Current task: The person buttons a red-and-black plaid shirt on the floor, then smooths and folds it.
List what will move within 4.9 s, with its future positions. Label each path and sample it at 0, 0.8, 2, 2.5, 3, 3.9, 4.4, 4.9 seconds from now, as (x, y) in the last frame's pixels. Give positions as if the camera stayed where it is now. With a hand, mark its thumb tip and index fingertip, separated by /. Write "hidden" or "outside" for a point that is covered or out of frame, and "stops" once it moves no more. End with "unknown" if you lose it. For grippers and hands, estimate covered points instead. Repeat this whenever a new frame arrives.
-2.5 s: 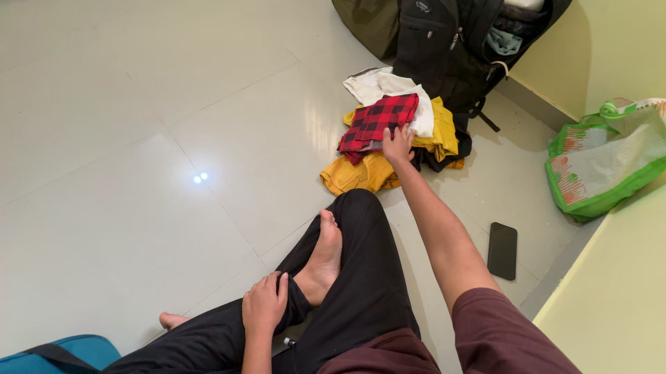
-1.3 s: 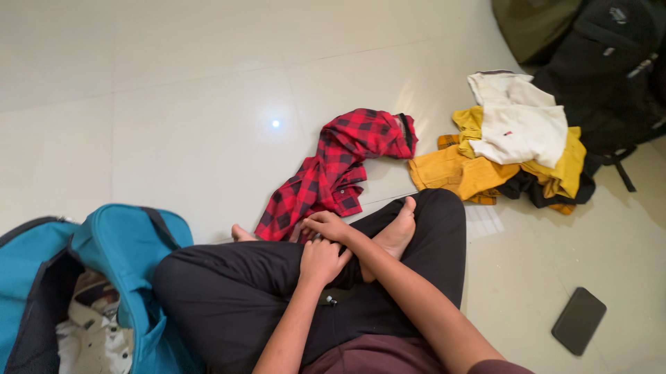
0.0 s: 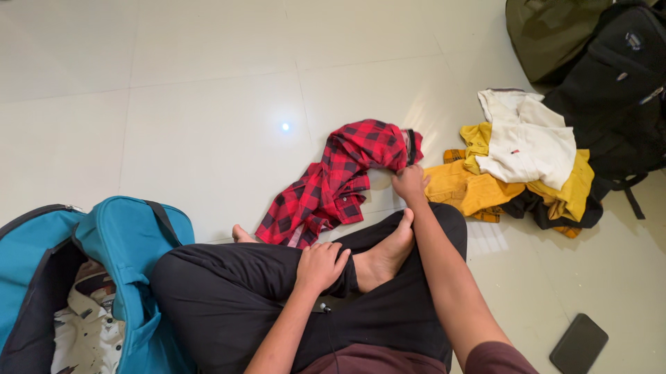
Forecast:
red-and-black plaid shirt: (339, 175) (317, 216) (321, 206) (303, 195) (318, 191) (312, 177) (349, 50) (322, 76)
left hand: (347, 251)/(338, 247) (352, 249)/(315, 206) (282, 203)/(279, 190) (210, 147)/(214, 123) (249, 158)/(247, 158) (264, 209)/(247, 169) (131, 71)/(134, 53) outside
right hand: (392, 176)/(397, 171) (342, 227)/(338, 194) (376, 164)/(363, 157) (385, 140)/(393, 125) (414, 156)/(410, 139) (366, 126)/(362, 116) outside outside

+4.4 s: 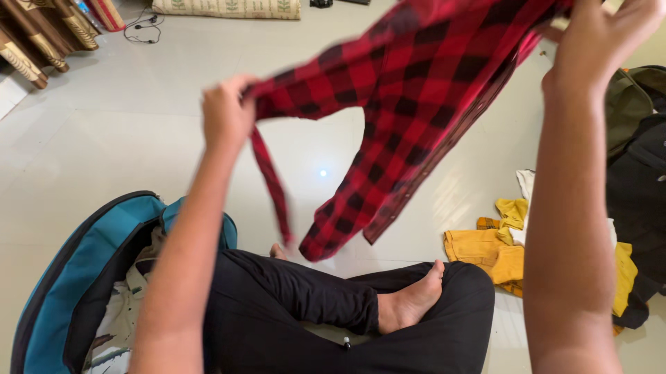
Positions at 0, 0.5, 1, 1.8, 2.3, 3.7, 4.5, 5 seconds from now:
red-and-black plaid shirt: (421, 99) (403, 112) (406, 204) (340, 157) (348, 152) (342, 176) (342, 168) (338, 167)
left hand: (251, 92)/(257, 81) (184, 39)/(188, 25) (299, 172)/(305, 163) (272, 125)/(267, 109) (335, 227)/(329, 201) (324, 247)/(304, 223) (349, 235)/(339, 217) (353, 211)/(355, 212)
right hand: outside/(584, 1) (585, 49)/(602, 41) (575, 203)/(578, 191) (354, 116)/(360, 98) (372, 240)/(370, 223) (384, 236)/(394, 231) (389, 227)/(393, 224) (356, 230)/(358, 224)

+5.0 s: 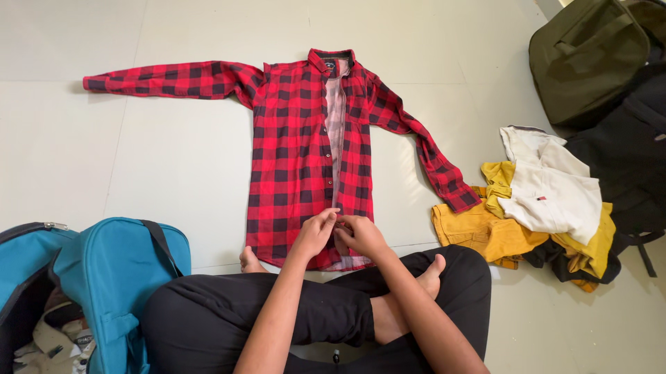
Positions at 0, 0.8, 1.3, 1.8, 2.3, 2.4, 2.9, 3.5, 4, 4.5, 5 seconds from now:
red-and-black plaid shirt: (312, 161) (313, 153) (314, 156) (312, 158) (309, 155) (307, 155) (314, 154) (317, 156) (323, 144) (324, 157) (333, 156)
left hand: (334, 212)/(335, 208) (330, 243)/(322, 227) (331, 244)/(323, 228) (331, 244)/(323, 230) (331, 242)/(322, 229) (330, 241)/(321, 228) (330, 238)/(323, 226) (329, 243)/(324, 230) (381, 225)/(378, 216) (369, 228)/(369, 217) (392, 226)/(381, 199)
right hand: (339, 231)/(340, 223) (431, 185)/(434, 180) (465, 192)/(477, 185) (508, 141)/(514, 142) (534, 120)/(547, 110) (526, 121)/(528, 112) (530, 105)/(531, 101) (499, 118)/(508, 109) (365, 203)/(368, 194) (439, 188)/(443, 184) (480, 178)/(485, 172)

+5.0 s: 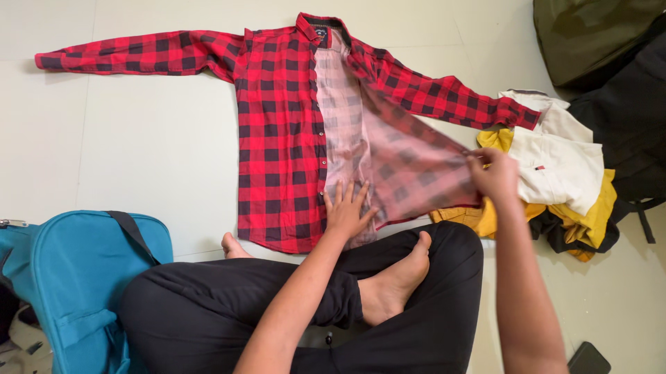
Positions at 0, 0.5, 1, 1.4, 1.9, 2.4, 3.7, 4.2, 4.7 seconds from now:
red-and-black plaid shirt: (312, 137) (309, 144) (313, 145) (315, 149) (317, 146) stops
left hand: (377, 210)/(366, 182) (371, 227)/(362, 196) (345, 210)/(333, 199) (342, 230)/(329, 211) (346, 255)/(333, 235) (322, 210)/(322, 202) (334, 179)/(330, 179) (334, 180)/(332, 180) (328, 186)/(324, 182)
right hand: (470, 158)/(475, 152) (454, 166)/(449, 153) (355, 238)/(346, 225) (359, 219)/(359, 215) (352, 216)/(353, 215) (350, 198)/(344, 196) (337, 170)/(336, 163) (334, 189)/(338, 183) (339, 179)/(342, 181)

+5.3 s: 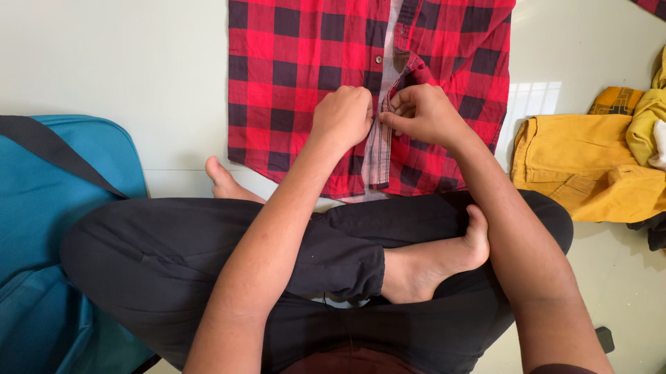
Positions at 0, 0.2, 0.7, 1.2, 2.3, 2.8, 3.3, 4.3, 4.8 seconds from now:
left hand: (363, 117)/(363, 115) (366, 111)/(363, 111) (371, 113)/(370, 115) (374, 107)/(375, 113) (374, 112)/(371, 106) (370, 112)/(373, 103) (370, 113)/(374, 102) (373, 117)/(374, 105) (375, 117)/(375, 104)

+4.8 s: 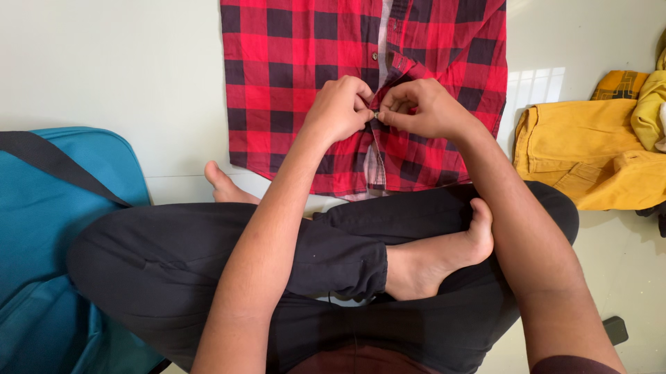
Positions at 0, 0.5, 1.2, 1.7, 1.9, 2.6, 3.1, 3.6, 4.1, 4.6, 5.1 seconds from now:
red-and-black plaid shirt: (364, 52) (366, 50) (363, 53) (364, 42) (360, 30) (355, 15) stops
left hand: (368, 113)/(368, 100) (365, 112)/(365, 101) (361, 128)/(357, 112) (378, 127)/(357, 114) (385, 103)/(361, 99) (386, 124)/(367, 120) (387, 126)/(368, 122) (385, 132)/(366, 123) (352, 111)/(363, 101) (385, 110)/(382, 94) (369, 97)/(380, 88)
right hand: (383, 119)/(383, 116) (385, 119)/(385, 118) (399, 63)/(411, 69) (397, 61)/(407, 66) (399, 44)/(408, 49) outside outside outside (394, 93)/(390, 89) (388, 91)/(386, 90) (390, 88)/(386, 97)

